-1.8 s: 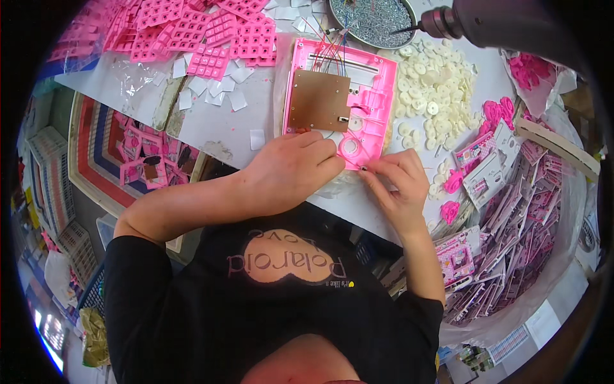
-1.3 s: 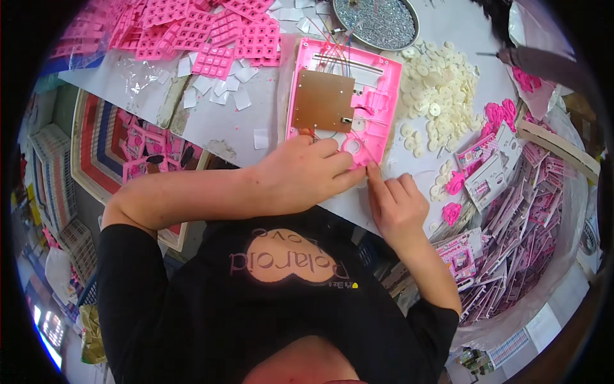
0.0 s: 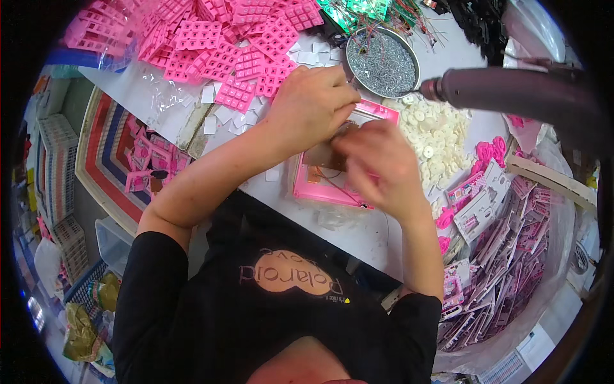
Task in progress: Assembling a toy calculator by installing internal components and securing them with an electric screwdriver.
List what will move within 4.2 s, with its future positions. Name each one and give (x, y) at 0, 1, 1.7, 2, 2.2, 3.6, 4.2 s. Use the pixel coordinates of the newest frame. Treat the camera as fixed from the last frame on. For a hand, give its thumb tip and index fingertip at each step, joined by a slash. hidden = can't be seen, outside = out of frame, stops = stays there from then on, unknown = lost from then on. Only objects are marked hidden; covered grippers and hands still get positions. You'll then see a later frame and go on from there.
left hand: (350, 111)/(355, 98) (354, 132)/(356, 124) (362, 128)/(363, 122) (355, 119)/(355, 114) (351, 120)/(351, 118) (354, 77)/(350, 70) (351, 124)/(347, 115)
right hand: (359, 154)/(348, 133) (364, 158)/(370, 155) (374, 146)/(373, 139) (379, 142)/(377, 136) (371, 141)/(375, 135) (364, 161)/(363, 135) (363, 132)/(368, 127)

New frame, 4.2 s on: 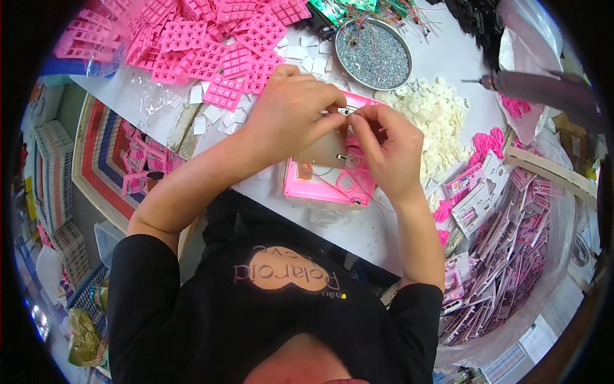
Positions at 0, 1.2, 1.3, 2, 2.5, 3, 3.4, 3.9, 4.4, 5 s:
black plastic module: hidden hidden hidden (403, 191) (349, 135) (345, 139) (352, 145) (349, 141) (344, 147) (351, 141)
left hand: (339, 118)/(335, 109) (317, 136)/(326, 130) (316, 137)/(324, 130) (316, 120)/(318, 113) (314, 119)/(318, 112) (331, 123)/(332, 115) (329, 129)/(330, 121) (328, 122)/(328, 113) (334, 127)/(330, 120) (344, 121)/(339, 114)
right hand: (352, 125)/(357, 120) (461, 29)/(472, 28) (461, 27)/(471, 28) (410, 198)/(416, 180) (362, 171)/(373, 130) (365, 155)/(365, 124) (361, 156)/(358, 121) (360, 154)/(356, 123) (359, 160)/(353, 131) (378, 162)/(380, 125)

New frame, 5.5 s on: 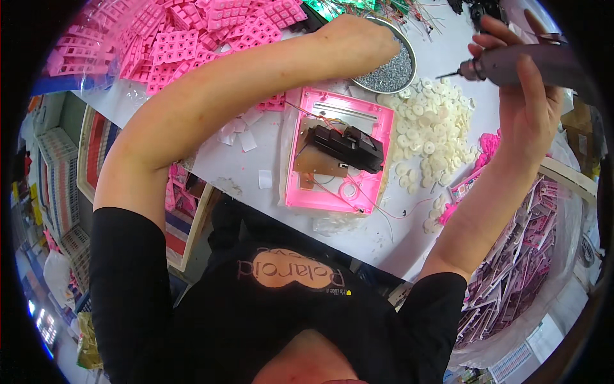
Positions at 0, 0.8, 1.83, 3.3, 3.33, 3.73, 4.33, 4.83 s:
black plastic module: (346, 148) (364, 150) (349, 156) (355, 116) (354, 115) (354, 110) (353, 114) (366, 124)
gray electric screwdriver: (532, 65) (508, 243) (469, 227) (576, 127) (576, 127) (576, 127) (576, 127) (552, 136)
left hand: (376, 55)/(376, 53) (351, 162)/(356, 155) (323, 172)/(324, 144) (324, 162)/(325, 111) (325, 161)/(328, 110) (323, 156)/(332, 108) (321, 140)/(335, 115) (389, 64)/(381, 62)
right hand: (528, 68)/(518, 20) (464, 266)/(498, 194) (382, 207)/(397, 161) (374, 102)/(389, 114) (373, 99)/(392, 110) (377, 128)/(373, 95) (377, 137)/(368, 101) (573, 185)/(548, 68)

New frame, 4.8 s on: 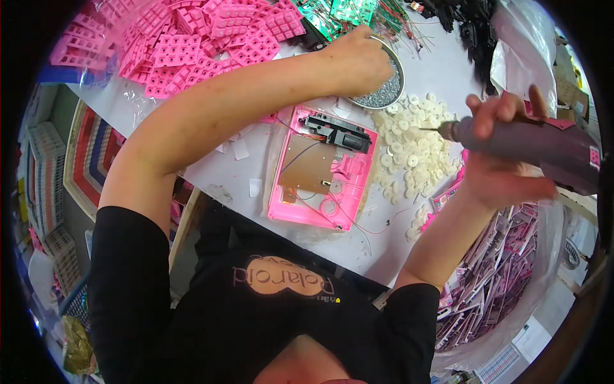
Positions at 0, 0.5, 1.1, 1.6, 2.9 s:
pink calculator casing with circuit board: (322, 168) (322, 168) (322, 168) (322, 168) (299, 169)
black plastic module: (337, 132) (337, 132) (337, 132) (337, 132) (308, 109)
gray electric screwdriver: (526, 144) (501, 229) (491, 170) (462, 139) (541, 140)
left hand: (374, 78)/(366, 77) (345, 168)/(351, 163) (327, 150)/(341, 133) (332, 147)/(339, 134) (299, 139)/(299, 98)
right hand: (546, 186)/(525, 82) (484, 236)/(509, 190) (452, 142)/(462, 122) (376, 117)/(396, 110) (292, 204)/(279, 189)

